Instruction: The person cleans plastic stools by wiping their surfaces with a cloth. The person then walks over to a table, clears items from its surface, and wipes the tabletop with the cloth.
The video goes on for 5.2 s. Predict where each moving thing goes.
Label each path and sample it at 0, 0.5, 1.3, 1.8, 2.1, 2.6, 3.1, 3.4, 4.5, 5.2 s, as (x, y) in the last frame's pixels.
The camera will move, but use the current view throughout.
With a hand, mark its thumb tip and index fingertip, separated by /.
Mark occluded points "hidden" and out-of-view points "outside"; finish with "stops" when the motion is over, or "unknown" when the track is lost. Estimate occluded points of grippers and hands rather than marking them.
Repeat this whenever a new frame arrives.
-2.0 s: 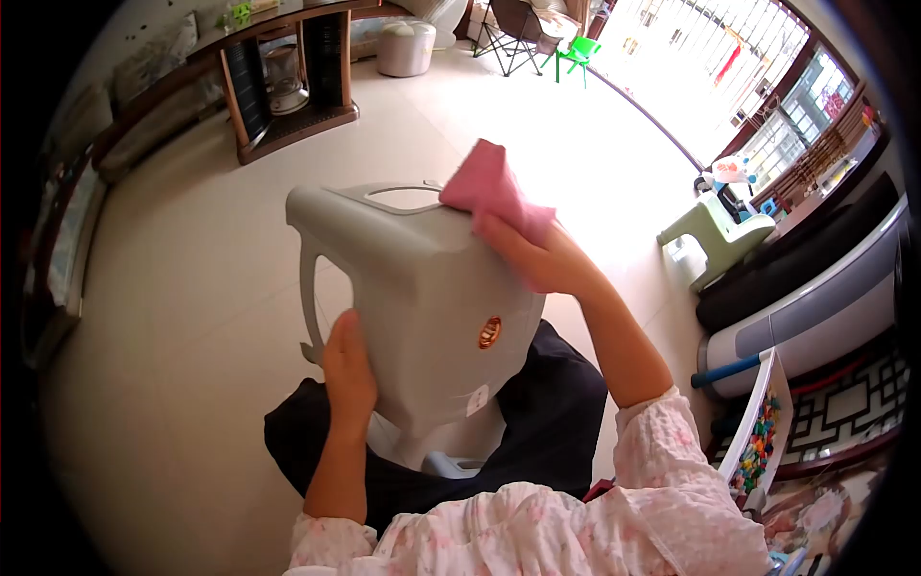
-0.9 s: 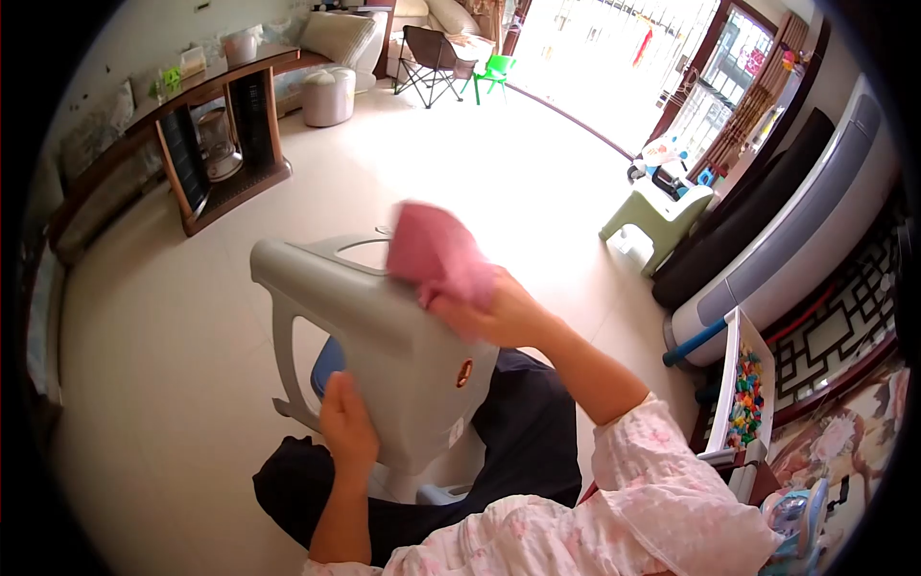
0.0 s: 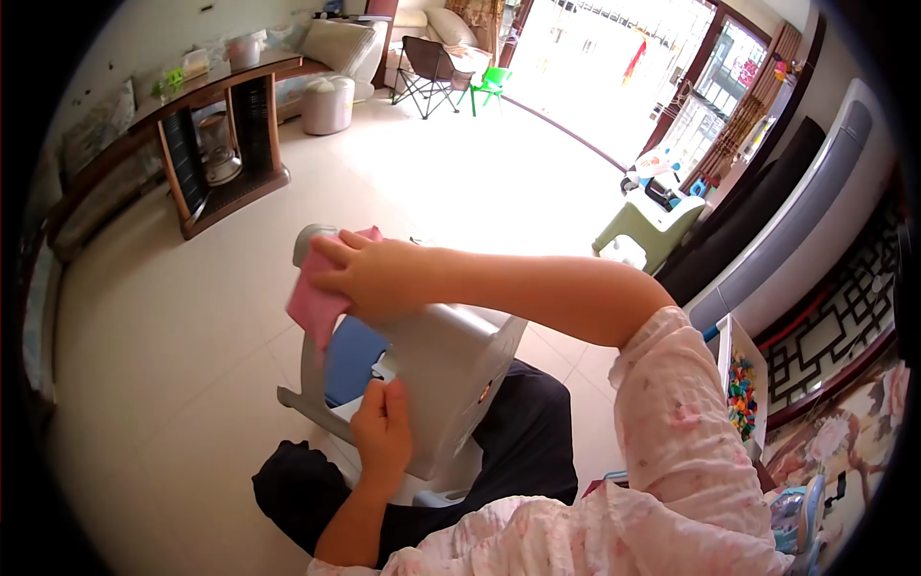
gray plastic stool: (420, 357) (379, 298) (347, 333) (348, 345) (378, 353) (501, 304) (581, 374) (572, 416) (638, 398) hidden
pink cleaning cloth: (319, 295) (422, 360) (395, 421) (417, 272) (506, 324) (560, 389) (585, 419) (577, 466) (563, 313) (656, 452)
blue plastic stool: (353, 360) (353, 360) (353, 360) (353, 360) (353, 360) (353, 360) (353, 360) (472, 369) (631, 253) (658, 385)
left hand: (397, 380)/(397, 400) (359, 370)/(364, 357) (250, 348)/(273, 344) (252, 349)/(273, 339) (258, 363)/(277, 347) (367, 260)/(388, 250) (338, 374)/(314, 363) (351, 398)/(358, 410) (570, 259)/(524, 237) (628, 384)/(613, 380)
right hand: (351, 309)/(320, 279) (439, 369)/(414, 346) (411, 435)/(392, 397) (427, 296)/(426, 261) (495, 312)/(470, 313) (578, 262)/(557, 255) (625, 384)/(614, 380) (617, 436)/(605, 435) (574, 332)/(565, 324) (689, 431)/(673, 423)

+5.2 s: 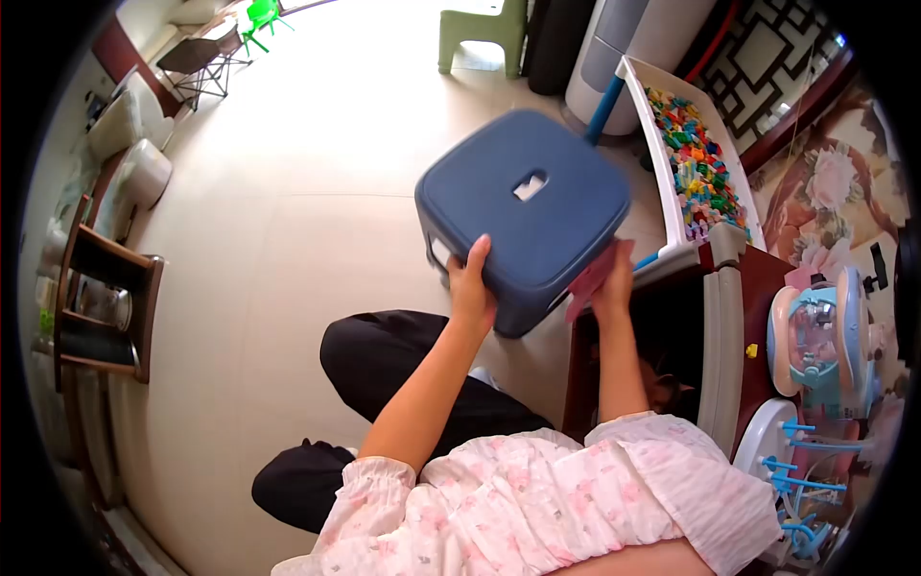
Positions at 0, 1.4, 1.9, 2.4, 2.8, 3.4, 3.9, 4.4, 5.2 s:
pink cleaning cloth: (594, 278) (323, 280) (228, 439) (240, 269) (262, 240) (115, 238) (73, 188) (67, 196) (60, 287)
blue plastic stool: (521, 213) (453, 266) stops
small bin with white liner: (52, 243) (52, 243) (52, 243) (52, 243) (52, 243) (52, 243) (51, 241) (46, 271) (81, 302)
left hand: (479, 235)/(474, 230) (273, 448)/(271, 444) (332, 468)/(340, 466) (266, 554)/(279, 554) (152, 423)/(159, 423) (63, 323)/(66, 323) (47, 249)/(52, 263) (37, 273)/(40, 288) (75, 309)/(81, 327)
right hand: (625, 235)/(601, 230) (318, 266)/(324, 267) (215, 444)/(225, 436) (269, 257)/(257, 268) (253, 250)/(260, 243) (110, 226)/(116, 229) (70, 187)/(76, 186) (65, 206)/(70, 205) (61, 288)/(59, 292)

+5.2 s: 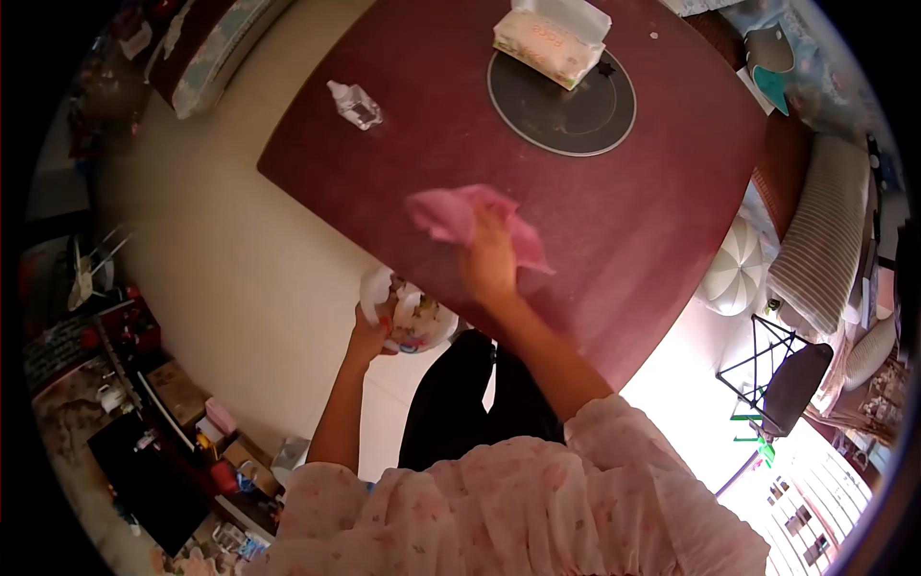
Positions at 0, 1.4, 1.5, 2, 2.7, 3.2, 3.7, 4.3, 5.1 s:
pink cleaning cloth: (472, 223) (482, 348) (599, 298) (475, 368) (580, 398) (659, 375) (736, 210) (699, 70) (703, 71)
small bin with white liner: (407, 312) (439, 338) (460, 346) (458, 351) (506, 384) (468, 458) (582, 363) (610, 286) (610, 286)
left hand: (389, 310)/(370, 293) (437, 331)/(421, 307) (438, 339)/(423, 308) (462, 356)/(443, 320) (522, 398)/(501, 373) (449, 485)/(423, 465) (567, 425)/(529, 389) (594, 280)/(535, 266) outside
right hand: (461, 239)/(467, 204) (512, 339)/(508, 311) (635, 301)/(639, 266) (490, 375)/(474, 363) (579, 423)/(566, 413) (676, 370)/(664, 357) (747, 203)/(737, 188) (700, 63)/(699, 47) (701, 66)/(698, 50)

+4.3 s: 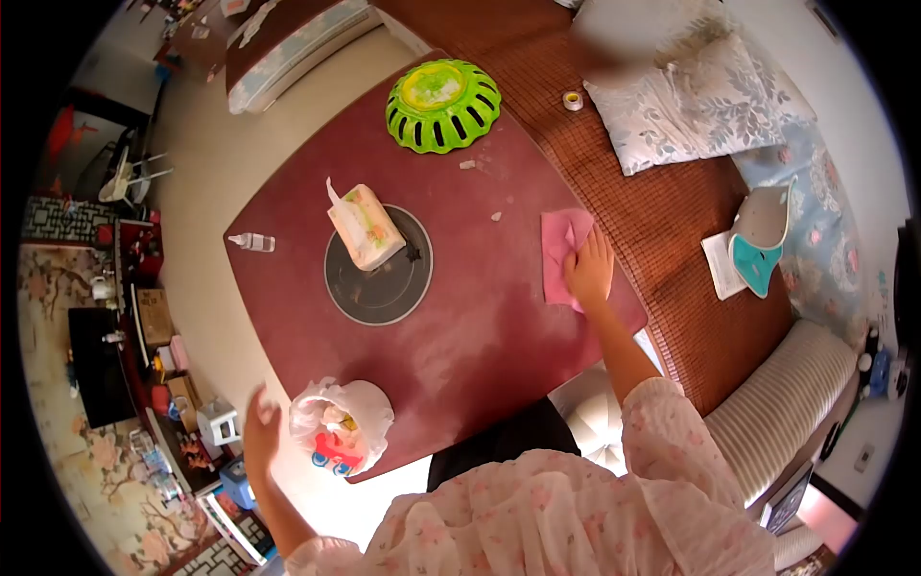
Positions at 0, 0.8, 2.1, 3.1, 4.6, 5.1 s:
green and floral fruit basket: (442, 105) (438, 95) (347, 134) stops
left hand: (278, 406)/(262, 384) (442, 115)/(424, 125) (363, 166)/(368, 162) (440, 164)/(438, 144) (449, 148)/(449, 137) (452, 141)/(449, 134)

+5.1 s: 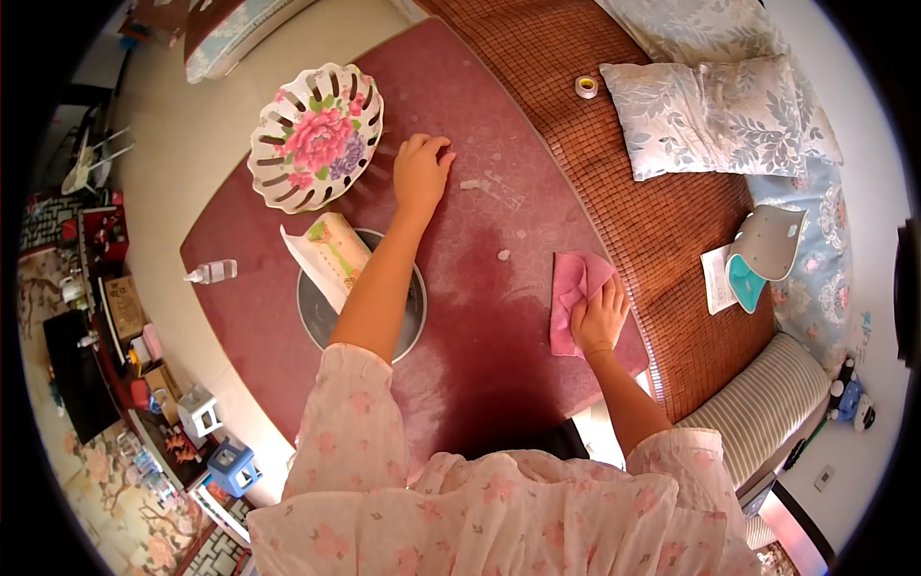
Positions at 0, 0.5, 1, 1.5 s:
left hand: (451, 149)/(447, 139) (449, 149)/(447, 144) (470, 186)/(469, 174) (472, 186)/(466, 176)

